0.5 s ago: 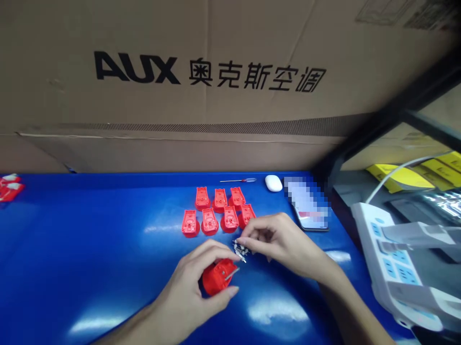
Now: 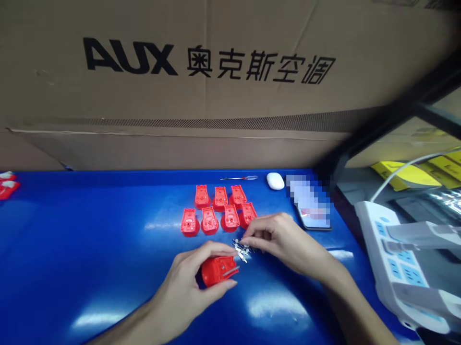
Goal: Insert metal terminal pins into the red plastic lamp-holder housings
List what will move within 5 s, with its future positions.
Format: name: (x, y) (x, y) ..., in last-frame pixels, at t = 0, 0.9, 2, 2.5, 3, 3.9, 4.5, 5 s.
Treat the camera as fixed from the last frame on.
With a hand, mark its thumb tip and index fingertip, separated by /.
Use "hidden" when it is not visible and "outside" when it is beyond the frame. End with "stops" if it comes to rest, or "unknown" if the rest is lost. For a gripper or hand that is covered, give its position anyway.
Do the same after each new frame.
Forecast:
red plastic lamp-holder housing: (218, 271) (220, 265) (212, 262) (217, 277) (209, 262) (215, 253) stops
long thin metal pin: (230, 272) (230, 267) (224, 264) hidden hidden hidden hidden (229, 249)
left hand: (234, 283)/(234, 255) (233, 277)/(226, 250) (226, 270)/(219, 235) (233, 292)/(224, 274) (213, 264)/(221, 250) (212, 260)/(221, 243) stops
right hand: (239, 241)/(245, 249) (236, 257)/(233, 249) (231, 264)/(227, 264) (234, 268)/(228, 271) (225, 258)/(231, 266) (228, 251)/(239, 265) (232, 246)/(237, 253) (253, 243)/(255, 245)

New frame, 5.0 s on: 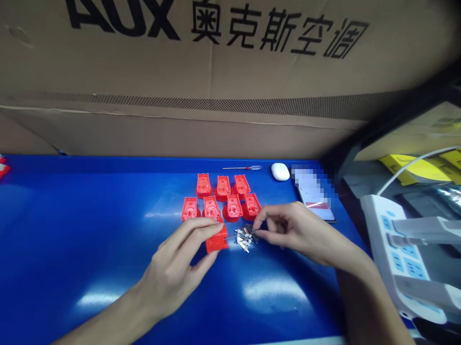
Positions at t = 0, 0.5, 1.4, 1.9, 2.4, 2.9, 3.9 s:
red plastic lamp-holder housing: (217, 240) (219, 241) (220, 242) (221, 241) (217, 255) (208, 262) (219, 245)
left hand: (213, 246)/(222, 232) (214, 250)/(224, 236) (210, 250)/(224, 239) (219, 251)/(226, 228) (217, 240)/(218, 243) (213, 235)/(214, 267) (214, 253)/(229, 241)
right hand: (255, 233)/(257, 235) (258, 230)/(256, 231) (229, 238)/(242, 257) (231, 238)/(241, 251) (232, 254)/(229, 260) (240, 264)/(222, 265) (232, 242)/(238, 267)

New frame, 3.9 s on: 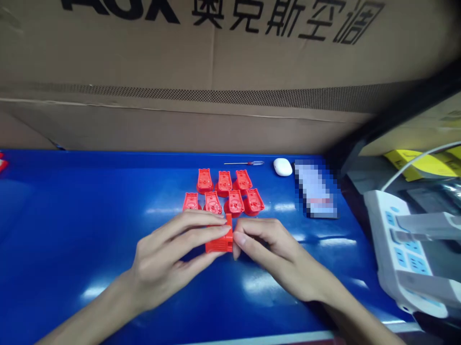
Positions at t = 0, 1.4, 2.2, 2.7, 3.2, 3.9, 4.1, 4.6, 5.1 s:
red plastic lamp-holder housing: (220, 241) (211, 255) (220, 241) (217, 245) (205, 246) (208, 241) (209, 242) (214, 244) (214, 241)
long thin metal pin: hidden hidden hidden hidden (216, 252) (226, 242) (223, 244) hidden hidden
left hand: (215, 248)/(231, 236) (210, 239)/(219, 247) (218, 255)/(227, 223) (217, 258)/(215, 237) (207, 219)/(192, 265) (213, 226)/(214, 249) (214, 226)/(212, 249) (218, 233)/(213, 255) (217, 230)/(215, 250)
right hand: (234, 237)/(240, 262) (243, 261)/(228, 262) (238, 246)/(239, 264) (236, 249)/(233, 259) (235, 259)/(221, 261) (227, 248)/(223, 246) (229, 248)/(220, 245) (232, 244)/(230, 257) (230, 242)/(234, 259)

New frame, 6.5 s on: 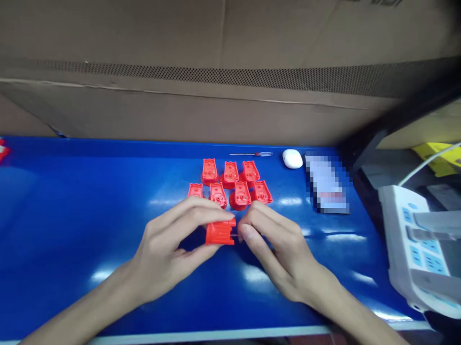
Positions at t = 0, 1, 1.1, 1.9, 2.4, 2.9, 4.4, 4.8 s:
red plastic lamp-holder housing: (220, 232) (211, 245) (213, 240) (215, 231) (220, 227) (220, 222) (217, 231) (209, 248)
left hand: (218, 239)/(231, 222) (218, 227)/(211, 246) (222, 228)/(215, 245) (226, 243)/(221, 226) (215, 240)/(227, 222) (214, 229)/(227, 221) (221, 235)/(223, 226) (215, 223)/(200, 264)
right hand: (241, 231)/(244, 249) (240, 249)/(226, 256) (236, 243)/(231, 253) (241, 234)/(241, 246) (236, 227)/(239, 231) (233, 224)/(234, 225) (239, 250)/(234, 261) (239, 246)/(224, 255)

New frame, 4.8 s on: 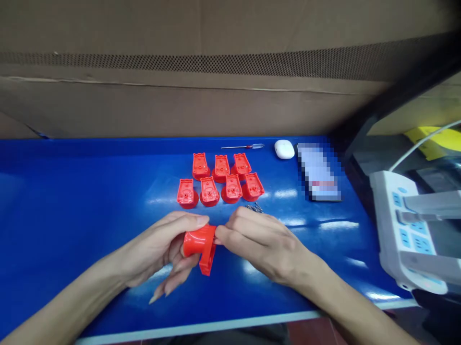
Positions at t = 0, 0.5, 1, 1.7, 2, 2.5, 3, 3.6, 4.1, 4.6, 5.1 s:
red plastic lamp-holder housing: (200, 244) (211, 224) (211, 226) (204, 246) (199, 246) (209, 220) (212, 230) (201, 239) (199, 208) (194, 207) (190, 216)
small screwdriver with clear and red handle: (244, 147) (244, 147) (244, 147) (244, 147) (244, 147) (244, 147) (244, 147) (244, 149) (276, 160) (245, 220) (247, 226)
long thin metal pin: hidden hidden hidden hidden (215, 247) (218, 234) (221, 221) (186, 227) (170, 202) hidden hidden
left hand: (205, 219)/(191, 261) (214, 243)/(219, 212) (213, 241)/(217, 214) (205, 227)/(198, 256) (207, 223)/(207, 264) (200, 232)/(224, 225) (212, 239)/(221, 204) (217, 262)/(210, 215) (196, 221)/(212, 204) (190, 216)/(201, 193) (189, 229)/(187, 198)
right hand: (229, 240)/(216, 250) (230, 230)/(244, 251) (230, 225)/(240, 247) (235, 247)/(224, 255) (232, 247)/(221, 257) (231, 229)/(227, 237) (279, 145)/(277, 170) (251, 147)/(250, 150) (286, 168)/(279, 176) (260, 228)/(243, 218) (253, 233)/(244, 225)

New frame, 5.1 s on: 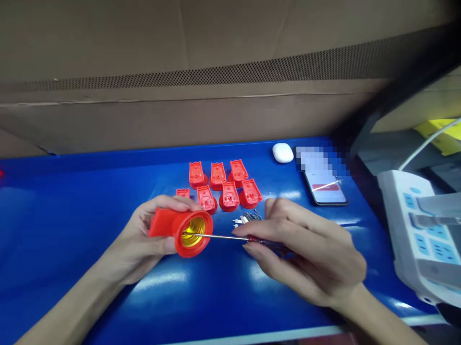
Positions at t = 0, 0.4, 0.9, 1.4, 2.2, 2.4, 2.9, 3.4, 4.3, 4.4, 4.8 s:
red plastic lamp-holder housing: (183, 230) (190, 224) (198, 227) (201, 220) (199, 219) (199, 217) (199, 216) (198, 216) (203, 222) stops
small screwdriver with clear and red handle: (241, 239) (245, 235) (237, 229) (238, 225) (235, 222) (239, 224) (240, 221) (239, 220) (242, 224) (241, 221) (243, 219)
long thin metal pin: hidden hidden (172, 229) (176, 225) (173, 230) (173, 228) (175, 227) (175, 225) (179, 230) (177, 231) (202, 266)
left hand: (182, 244)/(179, 212) (192, 236)/(188, 211) (202, 239)/(199, 213) (204, 233)/(198, 206) (205, 233)/(195, 209) (202, 232)/(195, 206) (202, 232)/(195, 205) (202, 230)/(196, 206) (207, 236)/(201, 210) (207, 235)/(199, 209) (209, 239)/(202, 211)
right hand: (246, 247)/(235, 240) (245, 241)/(236, 241) (240, 230)/(263, 252) (247, 223)/(252, 236) (239, 225)/(245, 235) (241, 227)/(242, 232) (248, 225)/(243, 227) (250, 224)/(248, 226) (250, 225)/(253, 229) (249, 228)/(248, 222) (251, 222)/(249, 221)

